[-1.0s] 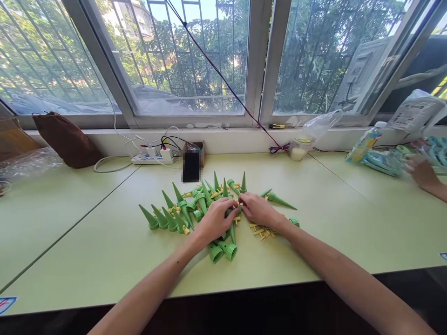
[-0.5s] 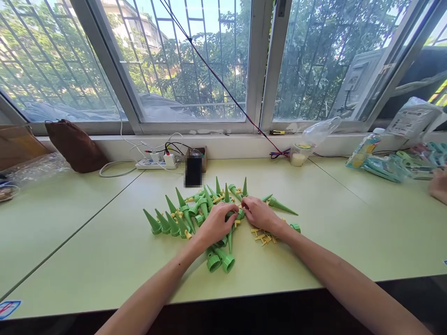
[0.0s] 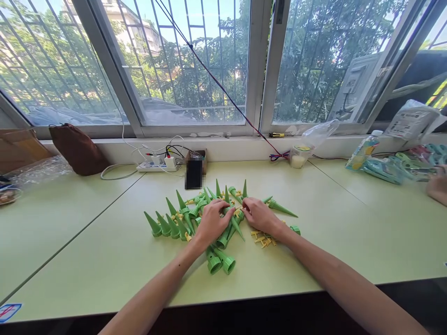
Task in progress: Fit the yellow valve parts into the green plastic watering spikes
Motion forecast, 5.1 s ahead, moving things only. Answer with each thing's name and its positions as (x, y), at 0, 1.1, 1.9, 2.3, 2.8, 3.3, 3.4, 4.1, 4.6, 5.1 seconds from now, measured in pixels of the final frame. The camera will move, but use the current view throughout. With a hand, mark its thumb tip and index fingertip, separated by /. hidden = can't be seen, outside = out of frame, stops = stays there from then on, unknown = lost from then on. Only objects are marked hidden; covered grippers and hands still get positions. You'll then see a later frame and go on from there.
green plastic watering spike: (233, 221) (229, 218) (226, 216) (226, 217) (226, 216) (227, 217) (227, 217) (229, 212) stops
small yellow valve part: (241, 208) (237, 203) (234, 204) stops
left hand: (234, 207)/(233, 209) (230, 202)/(229, 206) (229, 200)/(228, 203) (229, 200)/(229, 203) (228, 200)/(229, 203) (230, 201)/(227, 203) (231, 202)/(228, 204) (233, 205)/(229, 202) stops
right hand: (244, 209)/(244, 211) (239, 203)/(239, 204) (238, 203)/(239, 203) (236, 205)/(236, 206) (235, 205)/(236, 204) (235, 207)/(234, 206) stops

